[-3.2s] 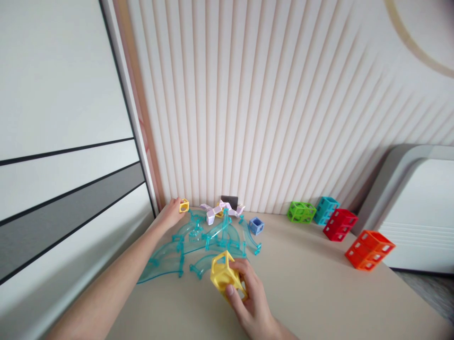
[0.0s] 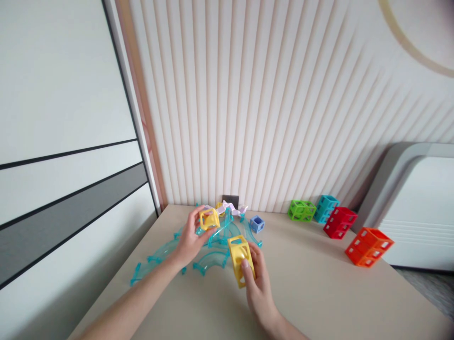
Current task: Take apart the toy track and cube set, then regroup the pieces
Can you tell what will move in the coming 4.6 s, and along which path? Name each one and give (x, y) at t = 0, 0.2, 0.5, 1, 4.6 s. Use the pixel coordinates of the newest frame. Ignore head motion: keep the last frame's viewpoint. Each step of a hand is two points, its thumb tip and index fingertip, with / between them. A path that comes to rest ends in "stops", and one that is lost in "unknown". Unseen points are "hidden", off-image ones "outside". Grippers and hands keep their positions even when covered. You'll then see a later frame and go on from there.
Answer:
yellow double cube block: (241, 261) (246, 255) (241, 262) (238, 267) (221, 268)
yellow cube: (209, 220) (219, 243) (217, 251) (216, 257) (204, 255)
left hand: (214, 228)/(204, 209) (222, 248)/(216, 230) (222, 257)/(214, 241) (222, 264)/(215, 245) (219, 250)/(222, 247)
right hand: (246, 259)/(244, 244) (252, 252)/(250, 240) (247, 257)/(245, 242) (244, 259)/(242, 245) (234, 267)/(231, 290)

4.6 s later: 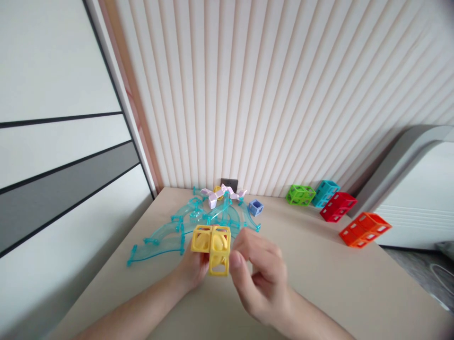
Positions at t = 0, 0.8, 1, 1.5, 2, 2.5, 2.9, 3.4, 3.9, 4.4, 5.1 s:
yellow double cube block: (220, 251) (240, 262) (237, 264) (235, 265) (237, 269) (242, 266) (239, 275) (238, 276) (237, 279) (236, 280) (235, 283)
yellow cube: (202, 239) (229, 238) (226, 240) (227, 241) (228, 245) (238, 242) (231, 252) (229, 256) (227, 258) (226, 260) (223, 264)
left hand: (218, 235)/(221, 230) (224, 254)/(228, 228) (227, 250)/(228, 230) (227, 249)/(228, 231) (234, 262)/(231, 232) (213, 192)/(217, 189) (221, 193)/(221, 191) (221, 194)/(222, 191) unknown
right hand: (238, 257)/(233, 279) (245, 240)/(237, 233) (242, 242)/(236, 235) (240, 246)/(233, 233) (239, 252)/(233, 235) (251, 253)/(244, 237) (246, 264)/(239, 240) (243, 267)/(236, 241) (239, 271)/(233, 243) (237, 273)/(232, 244) (233, 278)/(230, 248)

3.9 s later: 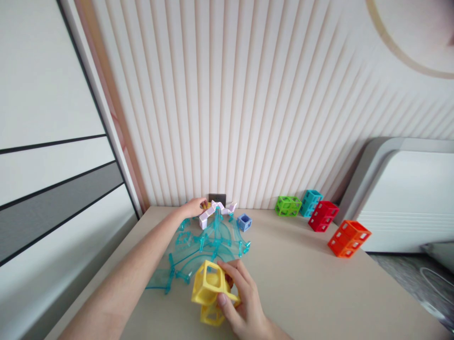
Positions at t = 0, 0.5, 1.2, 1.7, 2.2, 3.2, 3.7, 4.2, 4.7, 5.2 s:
yellow double cube block: (218, 306) (217, 308) (216, 311) (216, 311) (216, 309) (231, 277) (233, 276) (228, 278) (222, 268) (217, 276)
yellow cube: (209, 282) (207, 285) (204, 290) (204, 288) (205, 286) (226, 251) (224, 256) (216, 272) (214, 268) (219, 252)
yellow cube: (207, 205) (207, 204) (204, 200) (200, 193) (203, 199) (205, 268) (202, 268) (199, 265) (203, 253) (199, 261)
right hand: (220, 296)/(216, 264) (218, 299)/(215, 266) (214, 306)/(212, 270) (214, 303)/(211, 271) (216, 298)/(212, 268) (237, 255)/(231, 244) (232, 268)/(233, 247) (228, 289)/(228, 258) (227, 277)/(224, 261) (231, 271)/(228, 251)

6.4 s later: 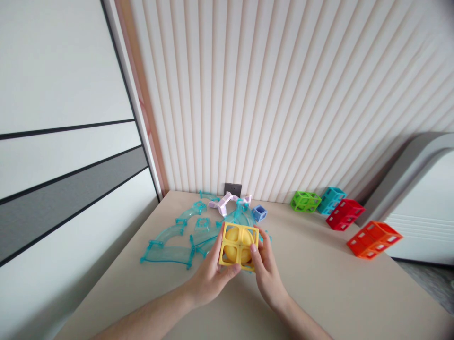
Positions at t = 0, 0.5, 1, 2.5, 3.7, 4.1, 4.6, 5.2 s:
yellow double cube block: (245, 251) (238, 253) (237, 256) (245, 261) (242, 255) stops
yellow cube: (240, 237) (231, 239) (232, 241) (238, 246) (235, 241) stops
yellow cube: (230, 254) (221, 257) (220, 259) (227, 264) (225, 259) stops
left hand: (237, 261)/(226, 223) (223, 238)/(219, 221) (224, 238)/(219, 222) (237, 277)/(224, 227) (234, 251)/(220, 221) (235, 253)/(229, 234) stops
right hand: (255, 243)/(253, 227) (249, 249)/(244, 229) (247, 250)/(242, 232) (254, 253)/(247, 237) (251, 246)/(248, 229) (243, 251)/(242, 232) (246, 252)/(245, 229) (248, 251)/(250, 227)

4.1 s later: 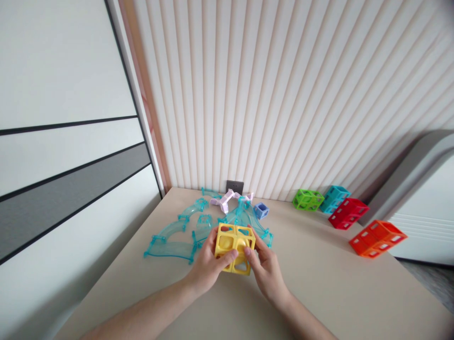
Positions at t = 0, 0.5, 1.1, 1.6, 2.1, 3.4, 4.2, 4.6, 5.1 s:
yellow double cube block: (242, 253) (243, 253) (243, 251) (246, 236) (256, 250) (321, 214) (322, 214) (326, 215) (326, 215)
yellow cube: (236, 239) (236, 239) (236, 237) (236, 228) (250, 240) (315, 209) (316, 208) stops
yellow cube: (225, 257) (225, 257) (225, 254) (234, 249) (241, 253) (308, 215) stops
blue cube: (261, 211) (261, 211) (261, 211) (261, 211) (261, 211) (261, 211) (261, 211) (262, 210) (293, 220)
left hand: (237, 249)/(231, 230) (236, 251)/(229, 233) (237, 251)/(228, 232) (225, 239)/(232, 225) (241, 263)/(245, 238) (235, 276)/(249, 285) (237, 279)/(250, 287) (242, 284)/(252, 292) (242, 288)/(254, 298)
right hand: (245, 247)/(243, 229) (247, 248)/(246, 226) (249, 247)/(252, 225) (259, 237)/(257, 224) (266, 241)/(261, 228) (305, 211)/(332, 207) (299, 212)/(315, 202) (260, 210)/(260, 207) (303, 224)/(292, 224)

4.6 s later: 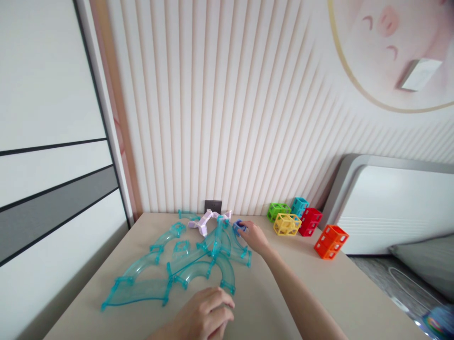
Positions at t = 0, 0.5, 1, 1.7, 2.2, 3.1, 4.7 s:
blue cube: (240, 228) (266, 234) (354, 278) (349, 280) stops
left hand: (223, 315)/(234, 321) (223, 320)/(236, 328) (224, 318)/(237, 329) (223, 309)/(233, 318) (219, 300)/(231, 286) unknown
right hand: (238, 228)/(238, 225) (274, 237)/(267, 238) (348, 274)/(350, 274) (263, 254)/(260, 248) (236, 262)/(230, 247) (235, 258)/(230, 242) (236, 257)/(232, 243)

